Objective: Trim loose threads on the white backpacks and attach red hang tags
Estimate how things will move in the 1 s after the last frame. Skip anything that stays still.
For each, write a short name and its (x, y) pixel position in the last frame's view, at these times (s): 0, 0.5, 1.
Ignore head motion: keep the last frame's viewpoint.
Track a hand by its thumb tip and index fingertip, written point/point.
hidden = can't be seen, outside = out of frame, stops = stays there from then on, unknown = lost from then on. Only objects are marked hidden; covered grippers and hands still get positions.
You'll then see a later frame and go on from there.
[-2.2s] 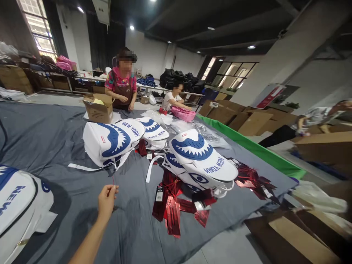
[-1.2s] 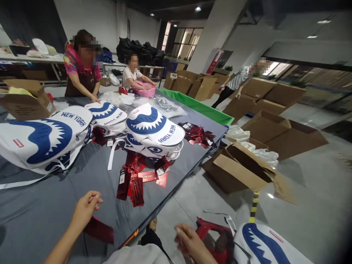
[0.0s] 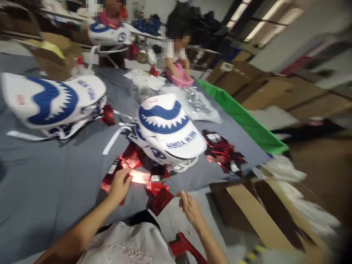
single red hang tag: (162, 201) (206, 155) hidden
left hand: (129, 177)/(132, 172) (135, 157)/(134, 157) (134, 158)/(133, 159)
right hand: (180, 188)/(175, 196) (219, 150)/(214, 153) (208, 144)/(206, 141)

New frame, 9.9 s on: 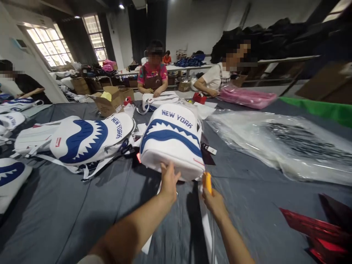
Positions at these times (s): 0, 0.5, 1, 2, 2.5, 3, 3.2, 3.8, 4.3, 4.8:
orange air blow gun: (207, 183) hidden hidden outside outside outside outside outside outside outside
white shark-print backpack: (11, 182) (11, 182) outside outside outside outside outside outside outside outside
white shark-print backpack: (173, 141) (167, 144) stops
left hand: (168, 163)/(162, 161) (78, 201)/(79, 192) outside outside outside outside outside outside outside outside

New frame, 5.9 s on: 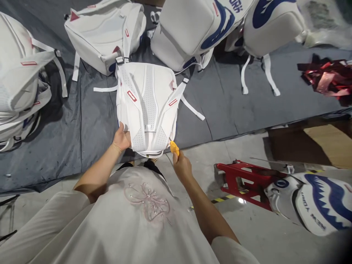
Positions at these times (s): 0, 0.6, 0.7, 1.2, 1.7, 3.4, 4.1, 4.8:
orange air blow gun: (174, 149) (179, 156) (179, 176) (163, 171) (166, 171) hidden (168, 141) (169, 133)
white shark-print backpack: (147, 109) (148, 105) (148, 109) (147, 107) (153, 109) (155, 121) (157, 119) (158, 116)
left hand: (123, 121)/(139, 124) (131, 124)/(138, 124) (132, 124)/(139, 124) (144, 150)/(146, 136) (157, 136)/(166, 119) (152, 105)/(154, 106) (158, 106)/(158, 110) (157, 105)/(156, 109)
right hand: (174, 151)/(176, 153) (178, 167)/(177, 169) (178, 176)/(176, 180) (165, 176)/(165, 179) (166, 176)/(163, 177) unknown

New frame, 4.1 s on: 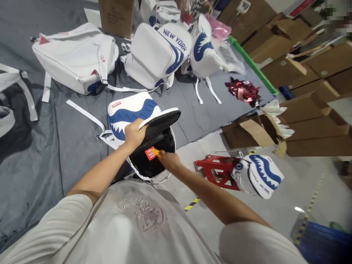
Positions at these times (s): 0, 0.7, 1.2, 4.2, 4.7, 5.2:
orange air blow gun: (156, 153) (155, 145) (177, 142) (180, 99) (180, 111) (181, 128)
white shark-print backpack: (142, 133) (141, 131) (143, 131) (196, 103) stops
white shark-print backpack: (75, 59) (75, 59) (75, 59) (75, 59) (89, 63) (119, 135)
left hand: (146, 124)/(145, 127) (144, 123)/(143, 126) (147, 128)/(147, 121) (137, 69)/(129, 58) (112, 74)/(113, 74) (77, 160)/(71, 156)
right hand: (158, 159)/(160, 157) (155, 147)/(158, 147) (177, 148)/(180, 148) (180, 99)/(176, 106) unknown

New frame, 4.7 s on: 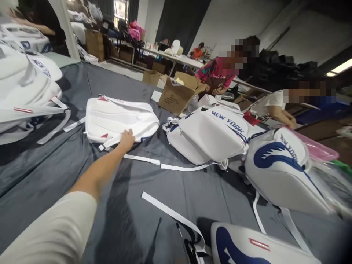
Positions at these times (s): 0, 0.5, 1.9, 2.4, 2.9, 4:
white shark-print backpack: (121, 122) (62, 235) (30, 237) (19, 239) (4, 253) (20, 262)
left hand: (135, 139)/(137, 139) outside outside outside outside outside

